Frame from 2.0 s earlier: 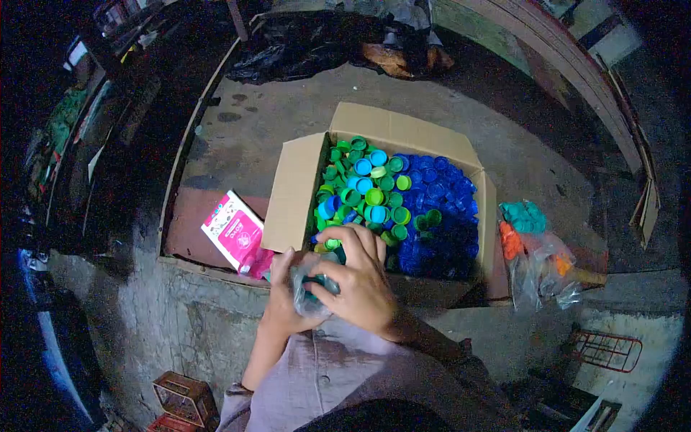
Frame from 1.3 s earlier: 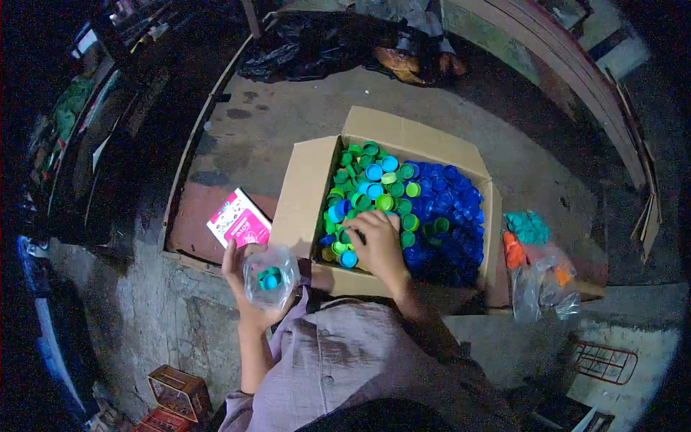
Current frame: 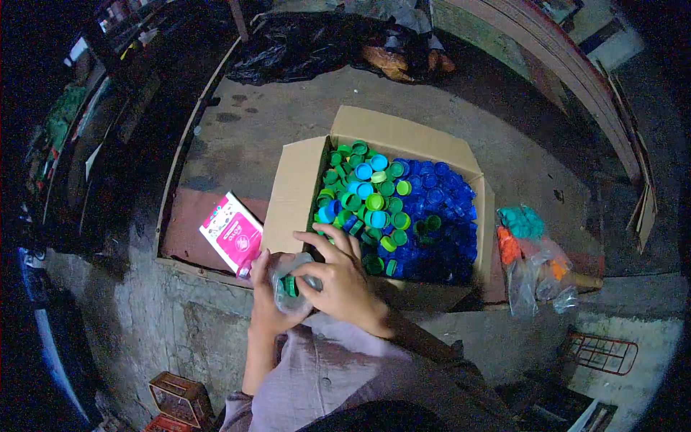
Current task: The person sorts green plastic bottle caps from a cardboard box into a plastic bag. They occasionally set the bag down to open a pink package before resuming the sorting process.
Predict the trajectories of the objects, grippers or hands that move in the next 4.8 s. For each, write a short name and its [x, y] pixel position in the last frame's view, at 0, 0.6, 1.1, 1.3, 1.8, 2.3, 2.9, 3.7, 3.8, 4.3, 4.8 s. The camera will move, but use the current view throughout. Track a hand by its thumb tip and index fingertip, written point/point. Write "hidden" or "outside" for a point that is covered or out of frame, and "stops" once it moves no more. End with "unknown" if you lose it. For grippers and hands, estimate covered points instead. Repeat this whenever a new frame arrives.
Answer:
clear plastic bag of caps: [292, 283] [263, 281] [268, 282] [286, 281] [287, 281] [288, 277] [284, 285] [273, 281] [276, 281] [286, 286] [240, 281]
light blue bottle cap: hidden [338, 261] [365, 255] [349, 260] hidden hidden hidden hidden hidden hidden hidden
left hand: [313, 295]/[264, 252] [287, 289]/[220, 249] [296, 289]/[222, 245] [310, 289]/[244, 246] [311, 291]/[245, 248] [310, 286]/[248, 243] [307, 294]/[243, 257] [298, 286]/[228, 252] [300, 287]/[232, 252] [313, 299]/[249, 257] [267, 283]/[184, 249]
right hand: [301, 280]/[299, 274] [344, 259]/[337, 252] [355, 259]/[348, 247] [343, 259]/[339, 249] [377, 218]/[386, 217] [380, 237]/[392, 234] [342, 234]/[342, 218] [332, 238]/[326, 216] [331, 242]/[328, 217] [306, 308]/[295, 284] [331, 236]/[333, 223]

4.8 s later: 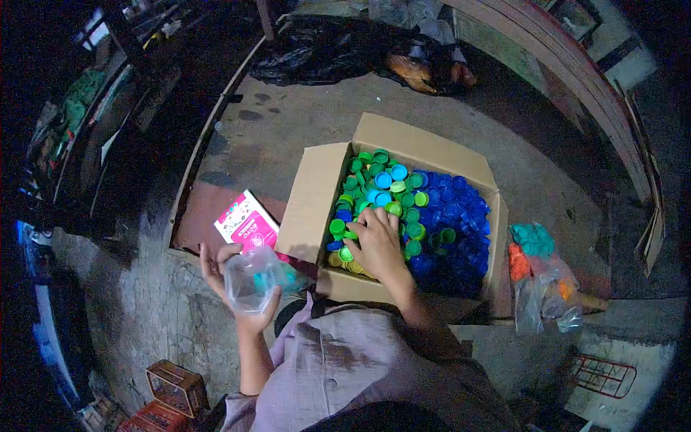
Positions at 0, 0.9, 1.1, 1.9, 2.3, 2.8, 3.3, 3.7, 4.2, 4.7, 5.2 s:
clear plastic bag of caps: [257, 280] [290, 279] [298, 275] [300, 278] [305, 276] [309, 290] [304, 286] [305, 281] [306, 278] [308, 281] [314, 269]
light blue bottle cap: [383, 199] [397, 218] [395, 224] hidden hidden hidden hidden hidden hidden hidden hidden
light blue bottle cap: [374, 195] [374, 195] [374, 195] [375, 197] [389, 210] [357, 277] hidden hidden hidden hidden hidden
light blue bottle cap: [383, 180] [383, 180] [383, 180] [383, 180] [383, 180] [383, 180] [383, 180] [383, 180] [392, 193] [402, 202] [356, 244]
light blue bottle cap: [398, 173] [398, 173] [398, 173] [398, 173] [398, 173] [398, 173] [398, 173] [405, 178] [413, 185] [423, 188] [379, 225]
left hand: [284, 284]/[202, 243] [316, 288]/[237, 239] [323, 286]/[248, 235] [325, 289]/[256, 241] [329, 290]/[260, 239] [332, 302]/[261, 262] [329, 298]/[255, 257] [329, 294]/[256, 251] [330, 291]/[260, 246] [332, 294]/[262, 244] [337, 280]/[270, 229]
right hand: [347, 242]/[351, 229] [396, 212]/[389, 203] [387, 223]/[382, 210] [379, 196]/[378, 189] [392, 206]/[390, 198] [360, 271]/[362, 259] [395, 185]/[396, 178] [388, 177]/[389, 168] [408, 187]/[399, 178] [423, 192]/[413, 180] [375, 232]/[372, 210]

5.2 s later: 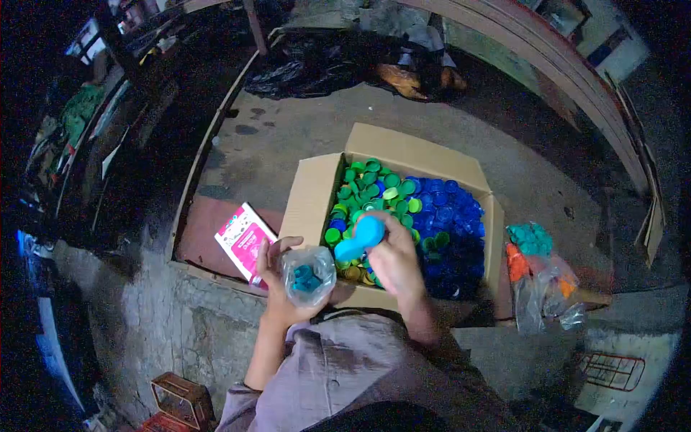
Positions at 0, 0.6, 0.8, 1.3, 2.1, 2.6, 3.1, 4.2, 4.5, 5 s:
clear plastic bag of caps: [308, 275] [259, 239] [243, 223] [253, 238] [284, 250] [281, 268] [327, 270] [278, 275] [286, 275] [297, 278]
light blue bottle cap: [369, 231] [380, 228] [374, 224] [349, 277] [361, 252] [381, 255] [343, 269] hidden hidden hidden
left hand: [331, 286]/[265, 238] [243, 232]/[227, 177] [179, 200]/[231, 133] [173, 194]/[204, 135] [215, 239]/[270, 164] [247, 266]/[268, 190] [353, 288]/[298, 204] [301, 284]/[224, 233] [309, 283]/[233, 234] [318, 288]/[250, 239]
right hand: [366, 238]/[362, 217] [372, 235]/[369, 216] [371, 230]/[360, 214] [352, 261]/[335, 255] [355, 254]/[346, 240] [380, 252]/[367, 247] [360, 260]/[364, 254] [382, 240]/[386, 233] [404, 232]/[394, 234] [396, 247]/[392, 248]

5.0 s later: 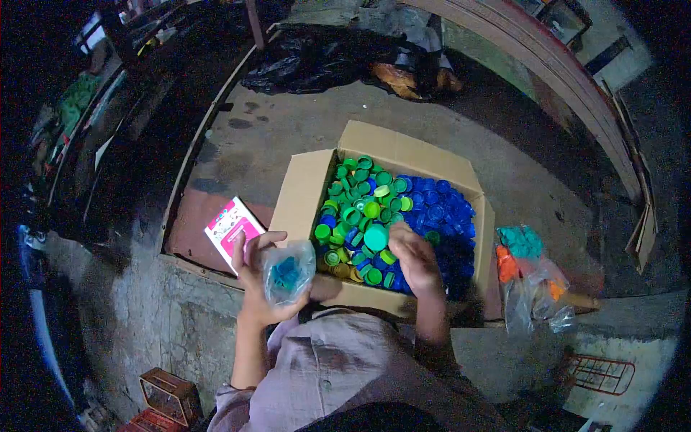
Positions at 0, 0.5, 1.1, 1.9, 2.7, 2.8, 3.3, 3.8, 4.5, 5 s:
clear plastic bag of caps: [286, 272] [303, 278] [261, 269] [255, 268] [274, 81] [299, 70] [363, 108] [534, 174] [560, 257] [419, 207]
teal bottle cap: [376, 238] [296, 282] hidden hidden hidden hidden hidden hidden hidden hidden
green bottle cap: hidden hidden [375, 229] [385, 232] [336, 143] [363, 132] hidden hidden hidden hidden
left hand: [307, 283]/[240, 231] [322, 293]/[255, 242] [279, 276]/[205, 234] [273, 272]/[199, 232] [249, 7]/outside [218, 9]/[176, 5] [383, 74]/[370, 72] [453, 225]/[450, 160] [346, 225]/[351, 193] [372, 266]/[339, 190]
right hand: [386, 244]/[383, 245] [311, 297]/[313, 284] [385, 241]/[376, 235] [397, 235]/[384, 238] [335, 121]/[348, 81] [359, 108]/[366, 73] [369, 127]/[373, 103] [551, 172]/[548, 155] [582, 265]/[576, 253] [418, 239]/[426, 210]

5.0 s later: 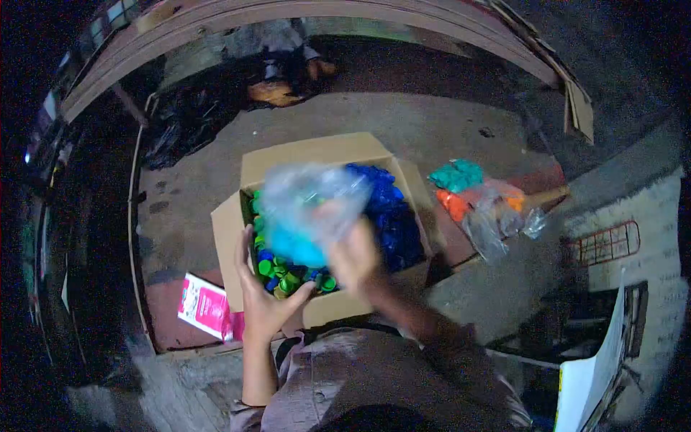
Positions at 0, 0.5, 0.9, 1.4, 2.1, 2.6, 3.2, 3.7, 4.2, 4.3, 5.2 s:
clear plastic bag of caps: [311, 213] [244, 335] [267, 335] [265, 343] [257, 326] [260, 324] [251, 328] [258, 322] stops
green bottle cap: hidden hidden hidden hidden [281, 265] [262, 306] hidden hidden hidden hidden hidden
lime green bottle cap: hidden hidden hidden hidden hidden hidden hidden [278, 277] [291, 277] [291, 276] [257, 318]
left hand: [307, 281]/[243, 234] [264, 331]/[230, 321] [284, 332]/[257, 320] [272, 330]/[247, 323] [276, 318]/[245, 309] [277, 318]/[251, 307] [268, 321]/[237, 313] [276, 321]/[246, 309] [274, 322]/[246, 309] [274, 322]/[247, 309] [277, 318]/[242, 302]
right hand: [324, 241]/[319, 212] [263, 357]/[254, 324] [275, 344]/[265, 337] [274, 356]/[265, 336] [291, 265]/[291, 262] [278, 310]/[273, 295] [292, 291]/[286, 283] [289, 275]/[280, 282] [299, 284]/[290, 271] [299, 283]/[291, 269] [265, 323]/[260, 308]

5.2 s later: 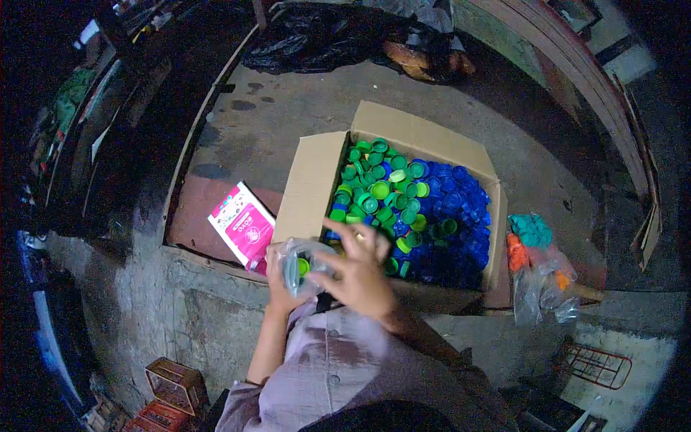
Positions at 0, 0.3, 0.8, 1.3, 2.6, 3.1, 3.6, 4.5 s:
clear plastic bag of caps: [304, 268] [300, 264] [296, 261] [302, 266] [297, 266] [292, 264] [293, 261] [285, 263]
lime green bottle cap: hidden hidden [358, 237] [303, 260] hidden hidden hidden hidden
lime green bottle cap: hidden hidden [353, 223] hidden [294, 266] hidden hidden hidden
green bottle cap: hidden hidden hidden hidden hidden [337, 215] [299, 253] [285, 257]
left hand: [323, 276]/[297, 242] [313, 269]/[291, 246] [312, 266]/[290, 245] [320, 274]/[295, 247] [313, 272]/[287, 246] [307, 272]/[273, 244] [313, 272]/[277, 240] [303, 269]/[269, 245]
right hand: [316, 277]/[320, 259] [359, 240]/[357, 231] [366, 240]/[367, 232] [312, 278]/[312, 271] [311, 271]/[310, 256] [347, 224]/[342, 214] [318, 261]/[314, 248] [356, 240]/[355, 232]

